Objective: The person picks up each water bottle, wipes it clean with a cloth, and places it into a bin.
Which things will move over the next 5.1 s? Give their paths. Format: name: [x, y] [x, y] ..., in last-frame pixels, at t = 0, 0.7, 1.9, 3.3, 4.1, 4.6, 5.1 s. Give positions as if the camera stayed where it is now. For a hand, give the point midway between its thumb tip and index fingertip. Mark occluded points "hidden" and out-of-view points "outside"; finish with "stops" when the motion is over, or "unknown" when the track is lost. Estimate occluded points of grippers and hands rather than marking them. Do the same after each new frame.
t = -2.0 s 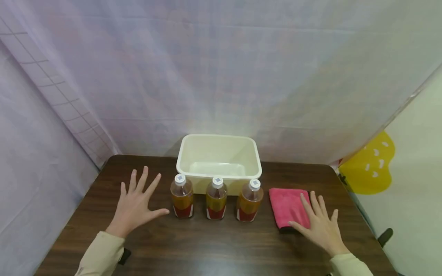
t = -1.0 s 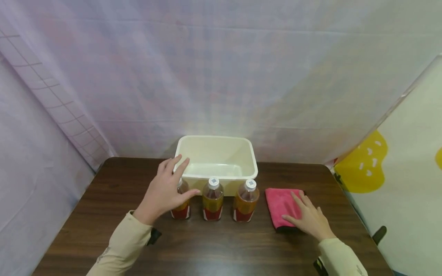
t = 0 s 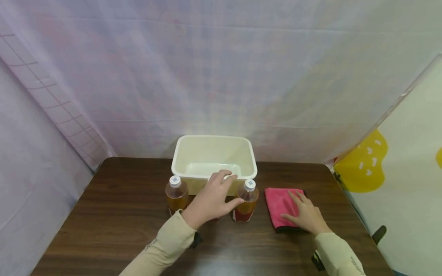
left hand: [246, 187] [255, 188] [255, 185] [254, 188] stops
right hand: [289, 201] [288, 202] [286, 204] [284, 207] stops

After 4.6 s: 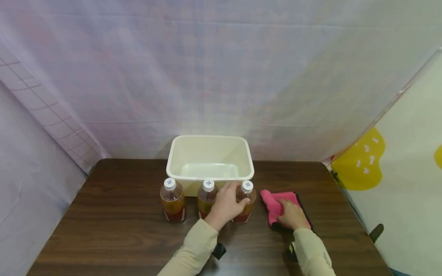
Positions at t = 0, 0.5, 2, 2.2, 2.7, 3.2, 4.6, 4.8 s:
pink cleaning cloth: [283, 209] [282, 210] [276, 206] [275, 205] [268, 200] [261, 200] [260, 206] [257, 215]
right hand: [282, 207] [283, 209] [283, 201] [281, 203] [274, 199] [265, 196] [264, 206] [263, 212]

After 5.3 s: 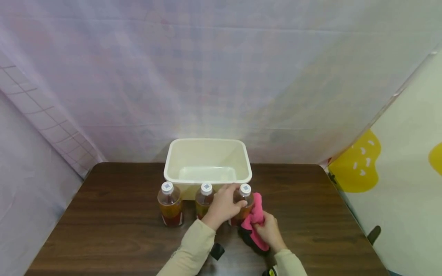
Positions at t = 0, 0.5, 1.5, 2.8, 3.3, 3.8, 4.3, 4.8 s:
pink cleaning cloth: [255, 222] [256, 220] [257, 203] [255, 221] [259, 203] [256, 202] [258, 207] [255, 221]
right hand: [259, 218] [260, 216] [261, 200] [259, 218] [262, 202] [261, 201] [264, 206] [260, 218]

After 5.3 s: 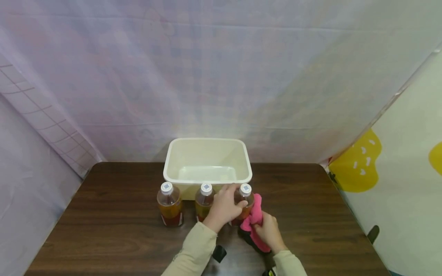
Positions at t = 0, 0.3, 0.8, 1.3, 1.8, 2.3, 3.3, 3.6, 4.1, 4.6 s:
pink cleaning cloth: [254, 222] [255, 222] [263, 219] [273, 214] [273, 210] [263, 203] [260, 207] [260, 211] [257, 222] [257, 223]
right hand: [260, 220] [260, 219] [268, 217] [280, 214] [280, 210] [268, 203] [265, 207] [266, 211] [262, 221] [262, 222]

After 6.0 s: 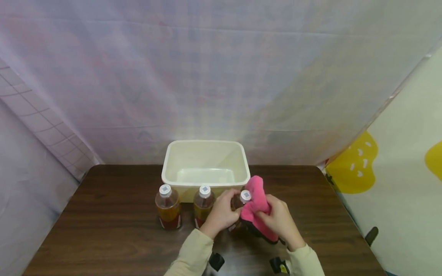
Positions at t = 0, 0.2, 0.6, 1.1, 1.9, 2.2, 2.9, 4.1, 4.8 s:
pink cleaning cloth: [257, 206] [257, 208] [258, 214] [255, 226] [258, 211] [257, 208] [256, 222] [258, 226] [269, 215]
right hand: [262, 206] [263, 209] [264, 214] [259, 224] [263, 209] [262, 206] [262, 219] [262, 224] [275, 215]

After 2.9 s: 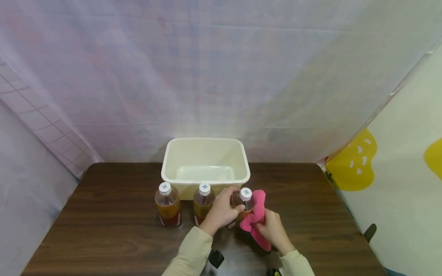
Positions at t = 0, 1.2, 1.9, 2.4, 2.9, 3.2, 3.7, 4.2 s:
pink cleaning cloth: [256, 219] [257, 223] [269, 212] [263, 203] [258, 204] [259, 209] [257, 221] [256, 222]
right hand: [261, 217] [262, 222] [274, 213] [269, 202] [263, 203] [264, 208] [262, 220] [261, 219]

